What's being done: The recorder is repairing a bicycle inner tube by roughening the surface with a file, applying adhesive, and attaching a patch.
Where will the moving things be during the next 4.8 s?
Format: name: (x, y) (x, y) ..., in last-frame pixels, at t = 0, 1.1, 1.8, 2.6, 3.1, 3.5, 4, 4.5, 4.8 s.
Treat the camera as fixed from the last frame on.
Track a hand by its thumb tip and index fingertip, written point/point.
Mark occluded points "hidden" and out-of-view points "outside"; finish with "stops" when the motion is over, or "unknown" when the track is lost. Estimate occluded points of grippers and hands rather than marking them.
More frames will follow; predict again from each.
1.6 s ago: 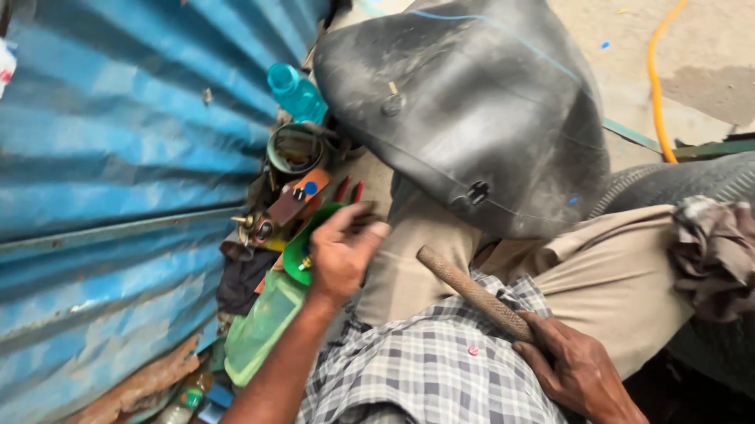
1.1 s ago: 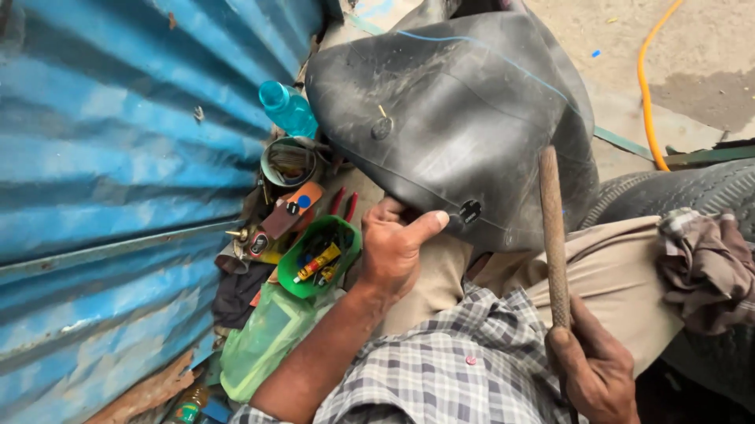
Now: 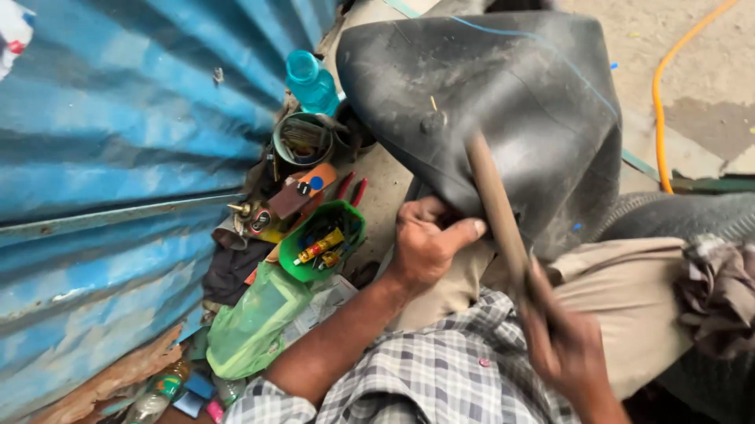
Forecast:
long metal rasp file: (505, 224) (462, 132) (531, 225) (528, 131) (553, 188) (556, 176) (554, 190) (582, 216) (474, 128)
black rubber inner tube: (493, 127) (498, 125) (516, 127) (491, 142) (501, 140) (498, 145) (500, 140) (516, 150) (518, 135)
left hand: (479, 226)/(482, 222) (475, 224)/(479, 209) (488, 223)/(488, 213) (468, 228)/(470, 206) (469, 224)/(472, 193) (462, 228)/(461, 202) (464, 227)/(463, 197) (478, 233)/(482, 203) (479, 231)/(488, 201)
right hand: (528, 305)/(535, 263) (503, 239)/(512, 192) (550, 307)/(567, 265) (535, 233)/(553, 188) (558, 286)/(569, 242) (547, 267)/(558, 223) (556, 283)/(569, 242) (579, 309)/(596, 267) (518, 230)/(529, 185)

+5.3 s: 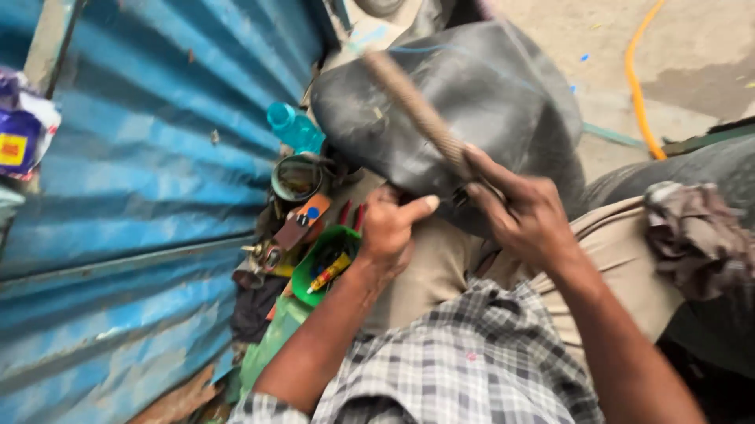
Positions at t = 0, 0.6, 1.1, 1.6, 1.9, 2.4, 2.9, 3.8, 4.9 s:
long metal rasp file: (425, 120) (512, 124) (507, 138) (523, 153) (459, 118) (431, 109) (439, 107) (428, 132) (454, 98)
black rubber inner tube: (460, 120) (454, 129) (452, 130) (472, 131) (471, 125) (460, 118) (462, 116) (462, 121) (452, 115)
left hand: (435, 201)/(433, 176) (439, 208)/(436, 180) (435, 207)/(432, 184) (449, 209)/(443, 200) (451, 210)/(451, 188) (442, 206)/(445, 183) (448, 205)/(446, 181) (451, 209)/(452, 198) (442, 200)/(446, 185)
right hand: (476, 189)/(474, 148) (509, 219)/(518, 175) (523, 224)/(527, 180) (536, 249)/(542, 208) (488, 203)/(494, 159) (479, 193)/(486, 151) (481, 191)/(486, 152) (471, 208)/(475, 167) (484, 180)/(490, 134)

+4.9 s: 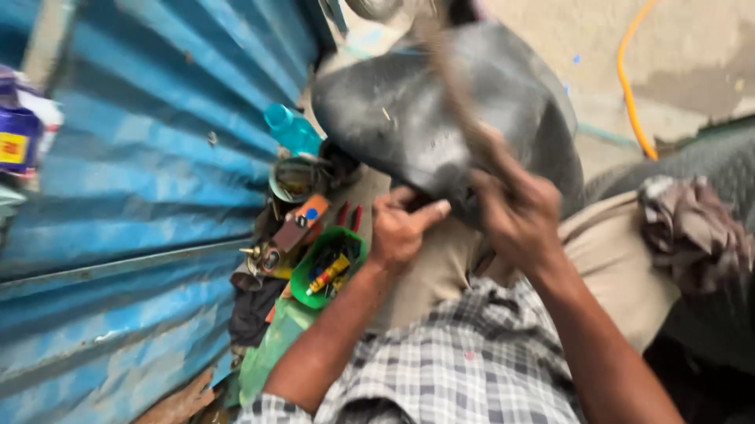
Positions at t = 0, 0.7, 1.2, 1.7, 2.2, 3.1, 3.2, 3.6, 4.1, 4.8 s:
long metal rasp file: (460, 104) (486, 246) (481, 240) (471, 224) (461, 218) (516, 157) (483, 225) (463, 117) (465, 115) (469, 235)
black rubber inner tube: (458, 120) (458, 130) (460, 131) (455, 127) (444, 126) (458, 121) (453, 119) (458, 124) (463, 130) (456, 133)
right hand: (488, 186)/(495, 140) (508, 310)/(511, 275) (520, 287)/(522, 254) (499, 283)/(505, 242) (498, 276)/(496, 237) (527, 247)/(536, 207) (514, 287)/(518, 250) (488, 192)/(498, 153) (489, 184)/(500, 142) (509, 284)/(511, 248)

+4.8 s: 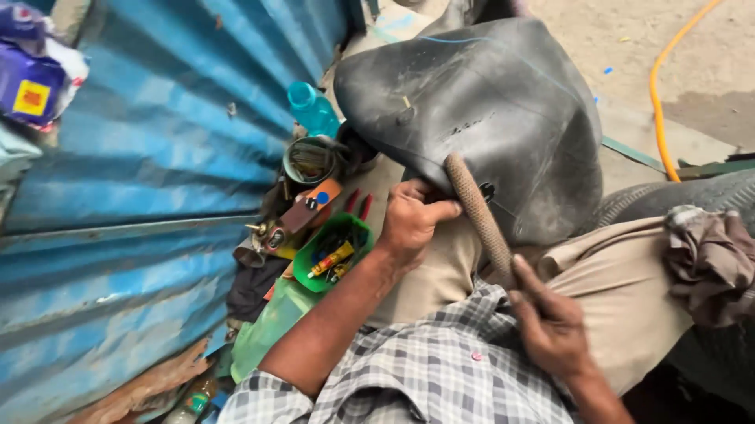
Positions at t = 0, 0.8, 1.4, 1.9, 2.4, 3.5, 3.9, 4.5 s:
long metal rasp file: (487, 230) (502, 103) (520, 167) (528, 210) (532, 218) (487, 210) (533, 224) (495, 215)
black rubber inner tube: (478, 124) (479, 117) (468, 119) (491, 120) (494, 121) (467, 111) (487, 121) (488, 121)
left hand: (460, 208)/(461, 193) (458, 203)/(460, 178) (457, 201)/(456, 188) (476, 204)/(478, 197) (481, 202)/(482, 197) (465, 199)/(465, 193) (478, 201)/(477, 199) (473, 203)/(470, 198)
right hand: (527, 281)/(530, 244) (509, 178)/(517, 137) (537, 255)/(540, 212) (550, 290)/(552, 255) (541, 289)/(551, 250) (504, 274)/(507, 238) (540, 295)/(546, 268) (512, 274)/(518, 233)

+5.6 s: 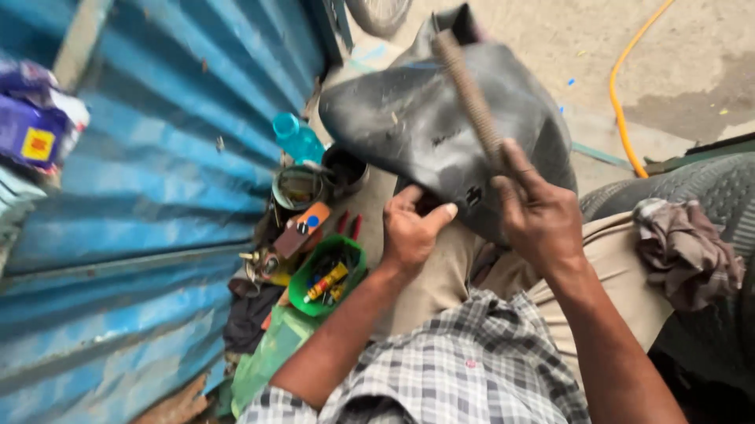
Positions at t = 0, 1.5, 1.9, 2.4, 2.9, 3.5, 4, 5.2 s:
long metal rasp file: (478, 115) (452, 127) (437, 133) (458, 119) (454, 123) (528, 182) (526, 105) (484, 217)
black rubber inner tube: (462, 135) (464, 131) (462, 128) (467, 133) (465, 139) (479, 139) stops
left hand: (454, 207)/(453, 190) (446, 209)/(450, 190) (446, 208)/(447, 190) (448, 213)/(447, 196) (446, 216)/(449, 198) (454, 214)/(452, 198) (440, 213)/(431, 209) (453, 214)/(450, 193)
right hand: (500, 185)/(511, 144) (494, 194)/(495, 158) (487, 202)/(485, 162) (498, 198)/(501, 159) (487, 191)/(492, 152) (549, 253)/(555, 215) (545, 200)/(547, 162) (525, 261)/(524, 229)

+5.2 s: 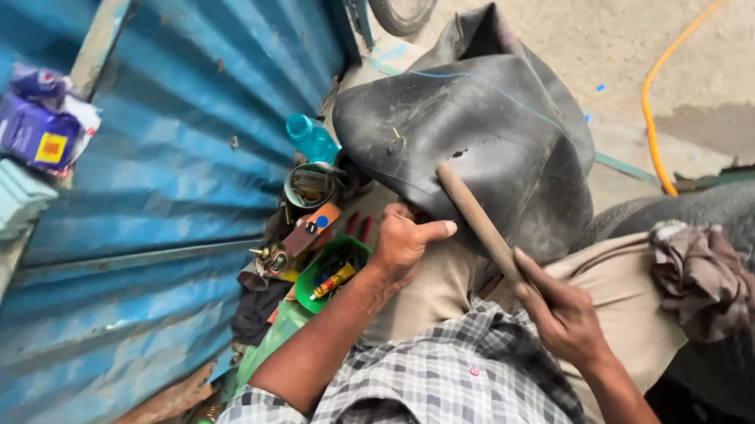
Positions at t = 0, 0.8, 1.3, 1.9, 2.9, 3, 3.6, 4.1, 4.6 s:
long metal rasp file: (485, 230) (480, 129) (491, 129) (555, 200) (514, 132) (497, 221) (469, 220) (465, 193) (511, 229)
black rubber inner tube: (474, 147) (462, 142) (462, 141) (476, 148) (454, 139) (445, 140) (458, 140) (468, 136) (452, 134)
left hand: (451, 229)/(449, 206) (443, 227)/(442, 211) (448, 223)/(448, 209) (461, 224)/(457, 218) (449, 219)/(446, 213) (444, 219)/(443, 211) (449, 222)/(446, 212) (456, 223)/(457, 220) (451, 218)/(448, 201)
right hand: (529, 275)/(527, 241) (501, 213)/(505, 172) (515, 212)/(524, 171) (555, 284)/(568, 244) (520, 220)/(533, 179) (527, 281)/(534, 242) (494, 291)/(497, 249) (492, 266)/(496, 226) (533, 298)/(540, 261)

